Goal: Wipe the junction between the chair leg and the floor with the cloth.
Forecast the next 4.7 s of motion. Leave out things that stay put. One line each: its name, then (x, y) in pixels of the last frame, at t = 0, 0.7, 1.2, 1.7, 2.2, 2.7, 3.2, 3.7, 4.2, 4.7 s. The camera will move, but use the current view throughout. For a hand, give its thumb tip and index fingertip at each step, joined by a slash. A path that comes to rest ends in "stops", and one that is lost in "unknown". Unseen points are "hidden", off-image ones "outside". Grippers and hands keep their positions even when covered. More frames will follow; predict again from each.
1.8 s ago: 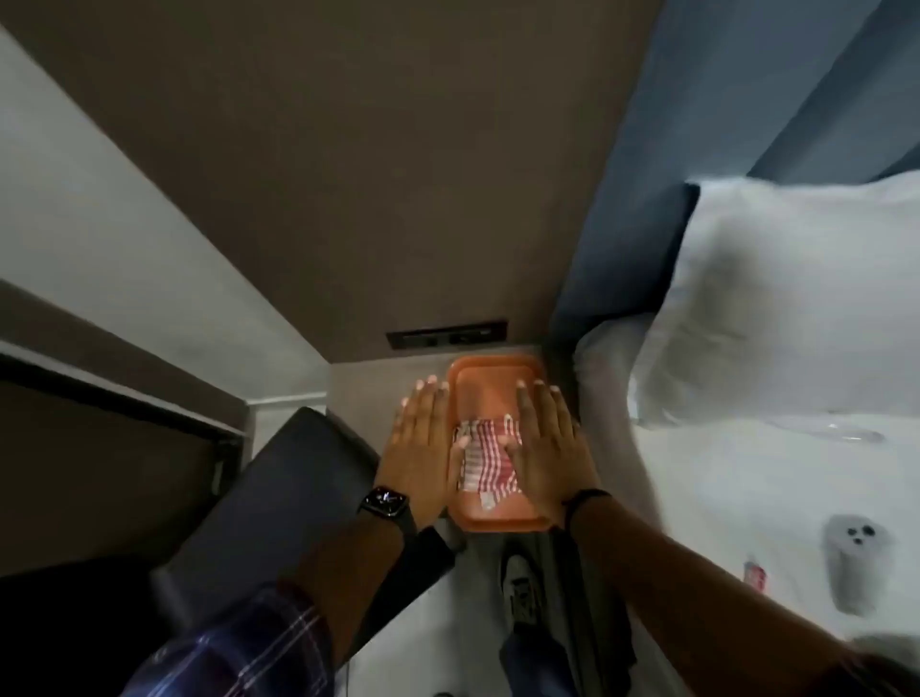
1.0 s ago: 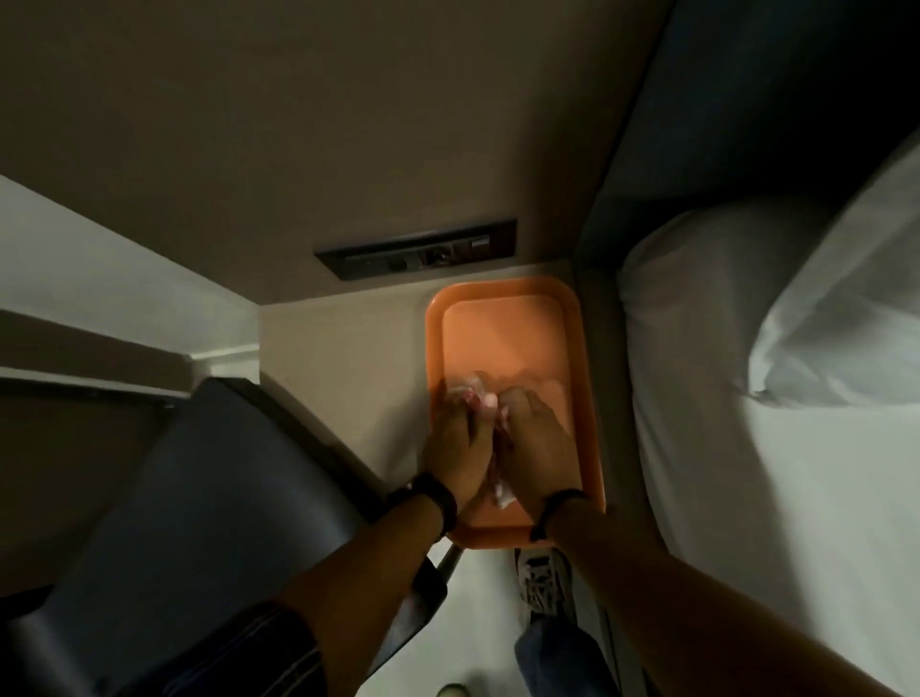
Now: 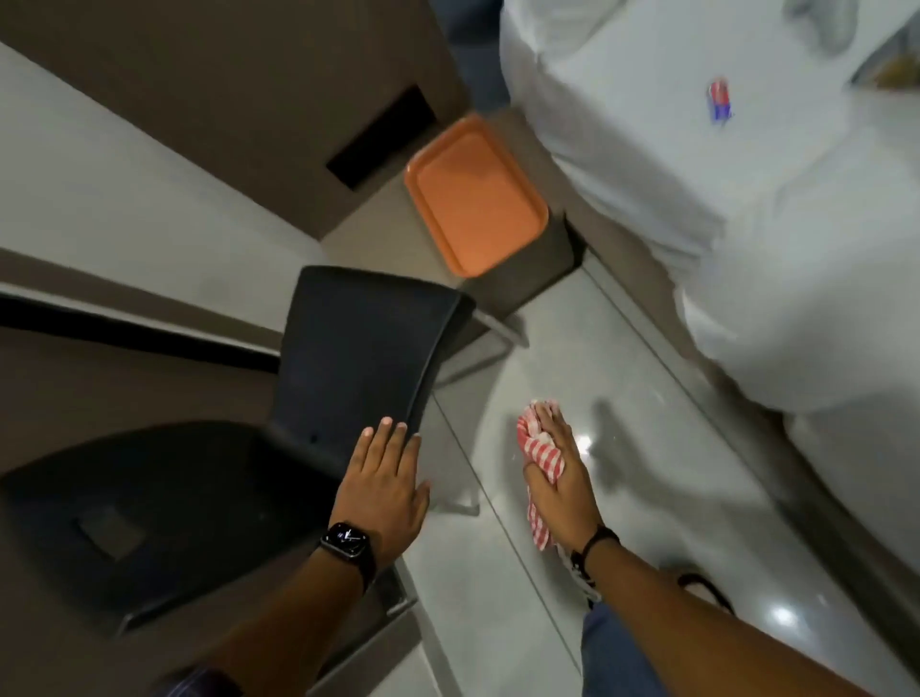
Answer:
red and white striped cloth: (540, 460) (438, 519) (459, 516) (466, 517) (450, 503) (454, 506) (452, 510) (455, 507) (466, 519) (469, 519)
left hand: (428, 479)/(412, 434) (423, 522)/(425, 483) (422, 513)/(418, 481) (418, 504)/(420, 480) (417, 506)/(423, 479) (426, 510)/(437, 475) (422, 507)/(420, 476) stops
right hand: (528, 466)/(534, 405) (413, 524)/(430, 492) (458, 509)/(449, 498) (457, 506)/(444, 497) (436, 505)/(426, 492) (435, 504)/(428, 481) (419, 497)/(415, 484) (439, 500)/(424, 495) (449, 489)/(442, 495) (455, 496)/(444, 506)

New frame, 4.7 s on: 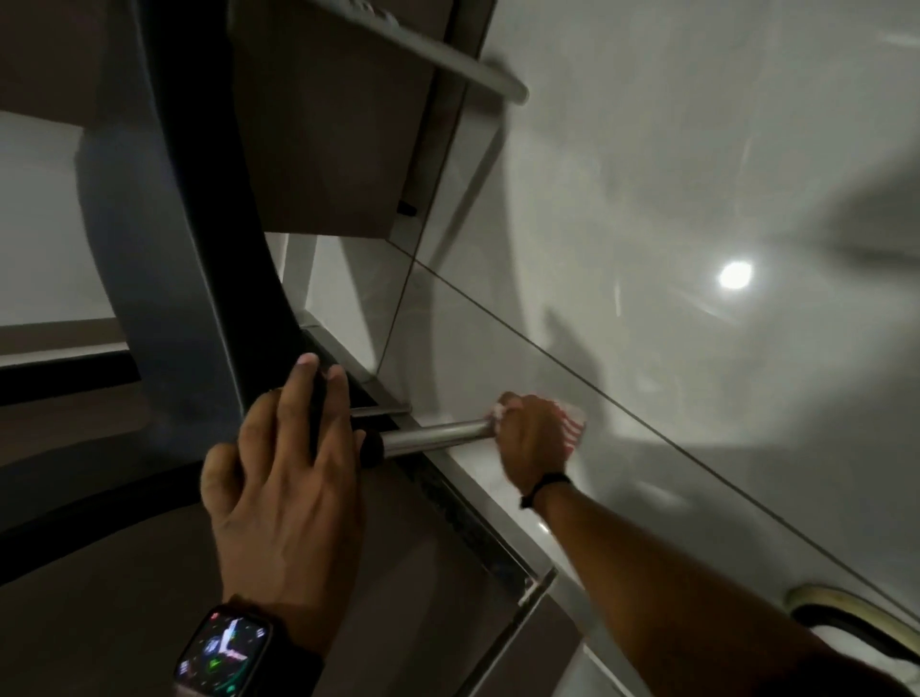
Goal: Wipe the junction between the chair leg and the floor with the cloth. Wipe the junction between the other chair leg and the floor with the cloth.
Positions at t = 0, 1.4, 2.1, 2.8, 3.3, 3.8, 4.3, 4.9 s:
red and white striped cloth: (553, 424) outside (455, 31) (480, 49) (446, 37) outside (456, 42) (475, 51)
left hand: (348, 446)/(322, 377) outside outside outside outside outside outside outside
right hand: (504, 396)/(499, 421) outside (419, 2)/(407, 43) (468, 51)/(444, 59) (419, 36)/(402, 46) outside (431, 36)/(414, 55) (459, 43)/(430, 55)

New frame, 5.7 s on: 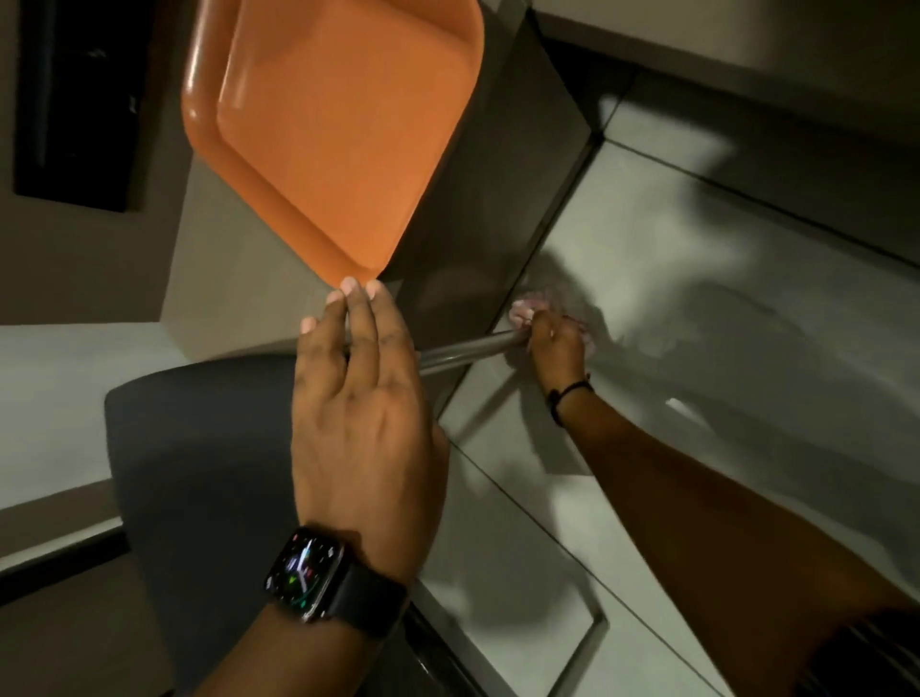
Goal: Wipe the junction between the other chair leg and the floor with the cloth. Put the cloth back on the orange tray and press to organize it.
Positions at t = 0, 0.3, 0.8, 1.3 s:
red and white striped cloth: (543, 316) (508, 347) hidden (305, 98)
left hand: (385, 391)/(367, 294) (395, 331)/(370, 271) unknown
right hand: (540, 320)/(515, 320) (592, 257)/(489, 276) unknown

